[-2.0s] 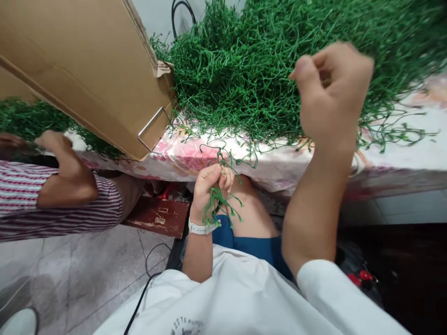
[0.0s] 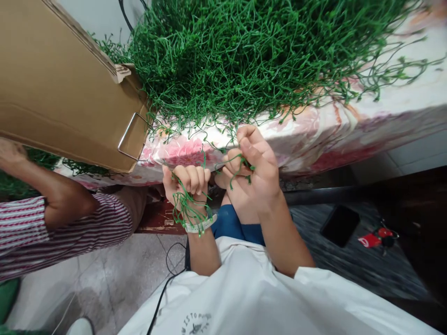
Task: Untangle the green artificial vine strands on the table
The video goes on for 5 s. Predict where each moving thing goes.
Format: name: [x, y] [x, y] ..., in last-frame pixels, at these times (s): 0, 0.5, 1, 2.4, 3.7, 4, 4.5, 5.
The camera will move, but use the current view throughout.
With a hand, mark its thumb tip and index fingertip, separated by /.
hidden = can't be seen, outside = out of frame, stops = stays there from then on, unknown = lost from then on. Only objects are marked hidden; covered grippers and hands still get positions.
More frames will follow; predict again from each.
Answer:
small tangle of green vine strands: [190, 207] [192, 191] [198, 191] [216, 189] [221, 183] [220, 183] [218, 186] [215, 183]
green vine strand: hidden hidden hidden [231, 179] [259, 163] [254, 162] [259, 132] [252, 128]
left hand: [157, 163]/[184, 192] [149, 163]/[175, 174] [167, 172]/[193, 169] [188, 161]/[207, 172] [193, 152]/[198, 166] [188, 147]/[198, 166] [191, 148]/[198, 160] [187, 144]/[195, 163]

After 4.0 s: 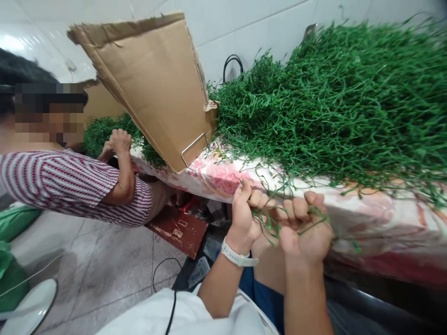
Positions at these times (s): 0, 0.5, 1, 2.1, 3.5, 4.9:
small tangle of green vine strands: [268, 221] [263, 224] [264, 219] [256, 174] [295, 207] [261, 186]
green vine strand: [314, 220] [337, 196] [334, 191] hidden hidden hidden
left hand: [247, 176]/[249, 196] [249, 178]/[253, 191] [250, 175]/[252, 193] [241, 143]/[248, 158] [289, 205]/[256, 215] [260, 168]/[268, 172]
right hand: [314, 195]/[311, 211] [329, 191]/[330, 183] [310, 189]/[316, 184] [316, 139]/[315, 130] [321, 197]/[299, 204] [371, 191]/[349, 192]

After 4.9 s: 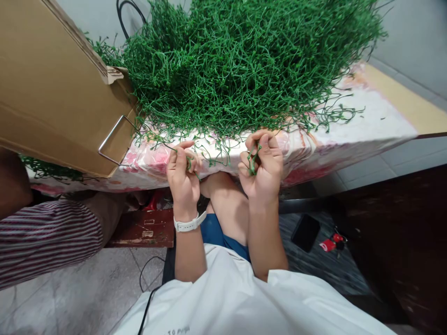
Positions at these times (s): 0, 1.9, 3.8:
small tangle of green vine strands: [189, 163] [145, 183] hidden
left hand: [180, 144]/[191, 145] [115, 176]/[134, 175] [196, 217]/[192, 210]

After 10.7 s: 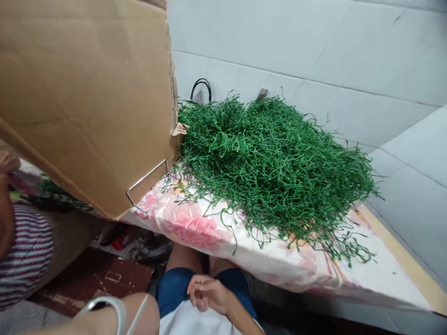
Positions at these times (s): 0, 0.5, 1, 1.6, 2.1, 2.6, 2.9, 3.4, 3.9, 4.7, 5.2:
green vine sprig with buds: hidden hidden [247, 86] hidden hidden [304, 83] [343, 89] [326, 73] [377, 78] [432, 102] hidden
right hand: [198, 283]/[191, 292] [236, 301]/[232, 297] unknown

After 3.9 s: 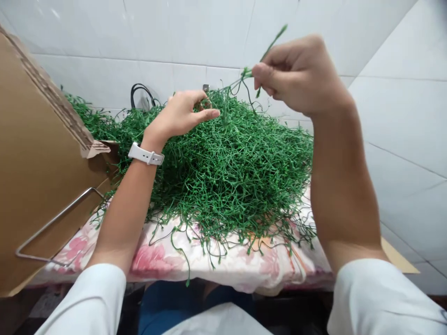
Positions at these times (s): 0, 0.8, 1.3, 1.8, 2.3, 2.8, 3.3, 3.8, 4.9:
green vine sprig with buds: [264, 60] [324, 77] hidden hidden hidden hidden hidden hidden hidden
small clump of green vine strands: hidden hidden hidden [249, 127] [240, 132] [202, 114] [221, 148] [191, 152] [230, 132]
green vine strand: hidden hidden hidden hidden hidden hidden [243, 122] [292, 81] hidden
left hand: [223, 112]/[211, 109] [200, 110]/[199, 108] [126, 142]/[127, 101] unknown
right hand: [248, 75]/[257, 90] [362, 35]/[352, 70] [232, 135]/[241, 138] [270, 81]/[266, 121] [257, 90]/[270, 117] [259, 101]/[265, 109] [242, 138]/[246, 141] [270, 103]/[275, 107] [252, 110]/[259, 114]

